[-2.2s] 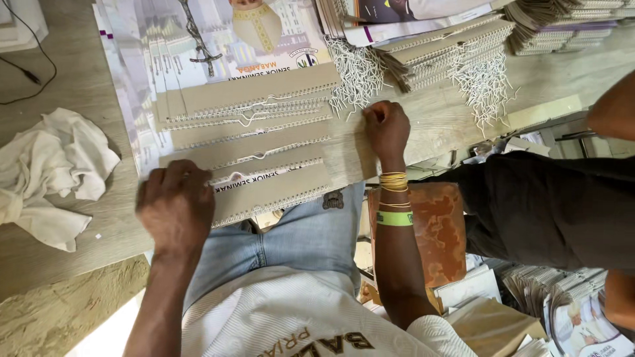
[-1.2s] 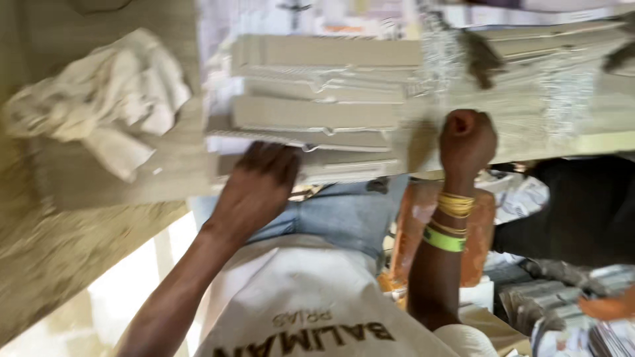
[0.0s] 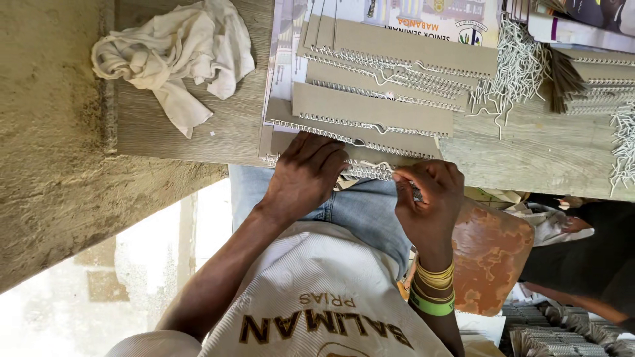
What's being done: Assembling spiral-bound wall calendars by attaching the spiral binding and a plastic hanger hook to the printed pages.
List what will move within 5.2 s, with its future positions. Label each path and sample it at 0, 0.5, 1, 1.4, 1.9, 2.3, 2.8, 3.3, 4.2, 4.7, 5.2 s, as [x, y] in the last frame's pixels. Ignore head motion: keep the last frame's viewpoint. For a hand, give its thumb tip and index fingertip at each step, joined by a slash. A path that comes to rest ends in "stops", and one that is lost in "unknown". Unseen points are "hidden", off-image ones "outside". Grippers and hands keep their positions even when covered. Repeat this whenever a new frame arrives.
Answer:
spiral-bound calendar: [357, 159] [353, 156] [366, 169] [368, 169] [366, 152] [367, 150] [363, 147] [363, 147] [376, 154] [386, 132] [395, 125]
white hanger hook: [377, 166] [355, 162] [378, 174] [378, 169] [378, 162] [379, 157] [378, 151] [385, 168] [380, 160] [390, 127] [390, 127]
left hand: [348, 157]/[342, 158] [329, 148]/[331, 154] [370, 179]/[365, 165] [373, 173]/[365, 179] [361, 150]/[363, 163] [353, 148]/[358, 163] [358, 140]/[360, 158] [382, 165]/[373, 164] [340, 158]/[354, 164] [361, 130]/[361, 138] [377, 115]/[374, 116]
right hand: [395, 168]/[393, 172] [372, 165]/[368, 166] [384, 168]/[377, 166] [375, 174]/[375, 172] [382, 155]/[380, 157] [378, 153]/[378, 154] [380, 150]/[379, 157] [379, 159]/[386, 163] [390, 163]/[404, 158] [501, 132]/[502, 133] [509, 144]/[512, 127]

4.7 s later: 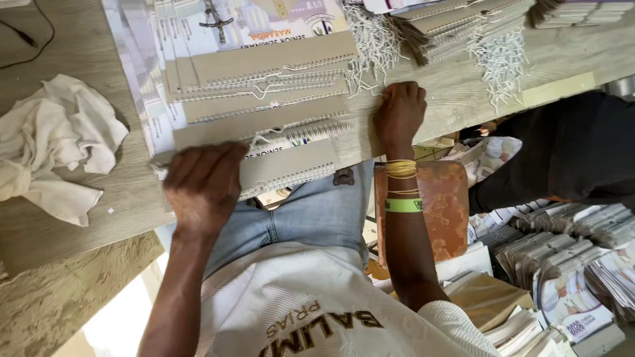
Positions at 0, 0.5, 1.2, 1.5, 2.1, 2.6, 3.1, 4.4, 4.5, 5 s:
spiral-bound calendar: [260, 141] [259, 132] [247, 142] [245, 154] stops
spiral-bound calendar: [283, 164] [283, 164] [283, 164] [283, 164] [270, 172] [258, 169] [263, 162] [261, 164] [259, 161] [253, 164]
white hanger hook: hidden hidden [281, 141] [269, 164] [255, 185] [234, 186] [256, 176] [261, 175] [260, 173] [256, 165]
white hanger hook: hidden hidden hidden [341, 105] [341, 105] [341, 105] [341, 105] [341, 105] [341, 105] [357, 103]
left hand: [238, 148]/[243, 155] [242, 130]/[244, 132] [237, 184]/[235, 193] [225, 189]/[232, 184] [219, 189]/[232, 188] [205, 181]/[208, 191] [235, 174]/[244, 177] [237, 165]/[247, 176] [244, 167]/[251, 178] [253, 179]/[254, 173]
right hand: [385, 96]/[386, 97] [396, 104]/[392, 89] [293, 139]/[287, 142] [288, 159]/[288, 165] [270, 181]/[273, 187] [240, 193]/[244, 176] [257, 171]/[254, 173] [259, 173]/[260, 169] [261, 170]/[261, 168] [370, 97]/[368, 95]

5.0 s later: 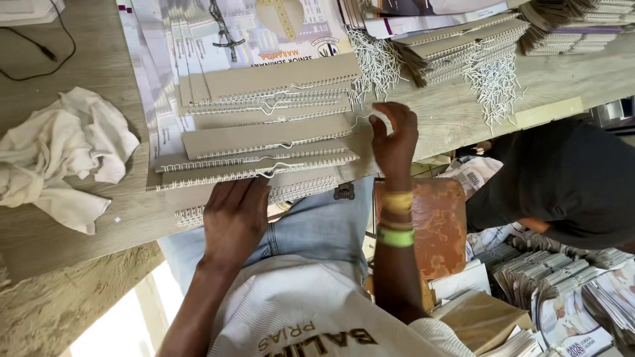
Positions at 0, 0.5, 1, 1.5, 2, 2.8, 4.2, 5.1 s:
spiral-bound calendar: [260, 167] [253, 130] [256, 148] [252, 161] [252, 161] [252, 161] hidden hidden
spiral-bound calendar: [263, 175] [252, 137] [253, 157] [247, 161] stops
spiral-bound calendar: [293, 185] [293, 185] [293, 185] [293, 185] [293, 185] [255, 189] [260, 164] [261, 166]
white hanger hook: [363, 119] [405, 122] [291, 159] [264, 181] [266, 182] [242, 182] [267, 174] [272, 171]
left hand: [264, 188]/[266, 183] [261, 175]/[256, 148] [231, 189]/[246, 172] [231, 193]/[239, 198] [227, 191]/[236, 191] [209, 184]/[218, 189] [244, 167]/[253, 171] [247, 170]/[255, 178]
right hand: [376, 114]/[374, 111] [398, 128]/[396, 132] [302, 167]/[299, 164] [286, 180]/[284, 183] [288, 181]/[286, 185] [266, 184]/[256, 183] [270, 173]/[265, 173] [270, 169]/[267, 163]

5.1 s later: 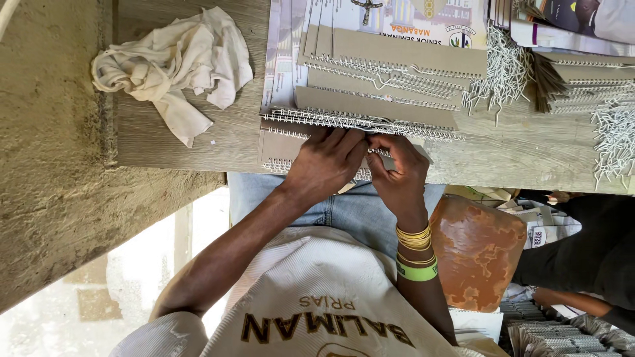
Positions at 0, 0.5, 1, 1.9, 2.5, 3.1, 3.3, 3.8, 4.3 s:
batch of spiral-bound calendars: [389, 55] [389, 55] [389, 55] [385, 36] [388, 55] [375, 68] [368, 103] [469, 74] [557, 109]
left hand: [351, 141]/[354, 151] [353, 145]/[360, 151] [353, 150]/[369, 151] [336, 93]/[374, 58] [352, 134]/[368, 107] [362, 161]/[384, 132] [377, 224]/[388, 214] [333, 82]/[328, 46] [354, 69]/[352, 59]
right hand: [369, 147]/[370, 140] [372, 147]/[375, 143] [374, 150]/[374, 144] [371, 145]/[372, 144] [371, 146]/[370, 149] [401, 166]/[417, 157] [437, 203]/[432, 209] [505, 190]/[588, 140] outside

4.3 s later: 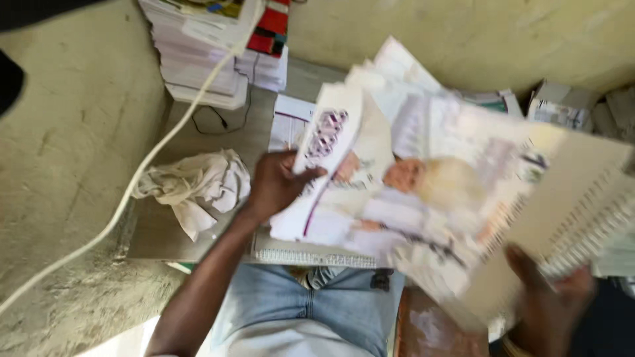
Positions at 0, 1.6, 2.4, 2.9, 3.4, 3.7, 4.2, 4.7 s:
batch of spiral-bound calendars: [437, 193] [381, 209] [491, 131] [475, 147] stops
spiral-bound calendar: [298, 243] [298, 243] [298, 243] [298, 243] [298, 243] [324, 198] [332, 177] [326, 172]
left hand: [324, 176]/[323, 171] [334, 173]/[314, 170] [465, 123]/[441, 115] [423, 158]/[419, 140] [312, 273]/[320, 252] [297, 271]/[317, 249] [314, 246]/[325, 232] [303, 254]/[330, 233]
right hand: [510, 252]/[547, 228] [468, 251]/[466, 251] [543, 113]/[554, 110] [498, 163]/[516, 155] [382, 281]/[382, 274] [401, 266]/[399, 259] [385, 194]/[388, 191] [404, 207]/[403, 210]

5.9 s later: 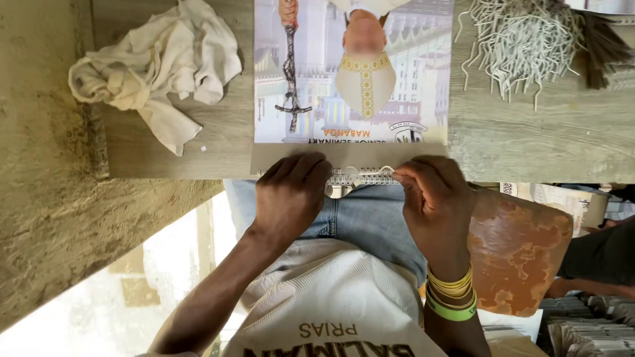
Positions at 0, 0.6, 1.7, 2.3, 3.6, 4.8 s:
spiral-bound calendar: [352, 79] [350, 68] [350, 75] [345, 84] [334, 83] [341, 84]
spiral-bound calendar: hidden hidden hidden hidden [367, 175] [334, 168]
white hanger hook: [375, 171] [349, 172] [370, 166] [362, 160] hidden [365, 149]
left hand: [317, 166]/[324, 169] [310, 160]/[320, 165] [349, 154]/[355, 163] [347, 150]/[355, 150] [288, 134]/[296, 152] [302, 176]/[305, 171]
right hand: [406, 169]/[395, 168] [366, 168]/[364, 174] [374, 153]/[369, 161] [372, 153]/[365, 158] [531, 132]/[533, 132] [394, 206]/[392, 212]

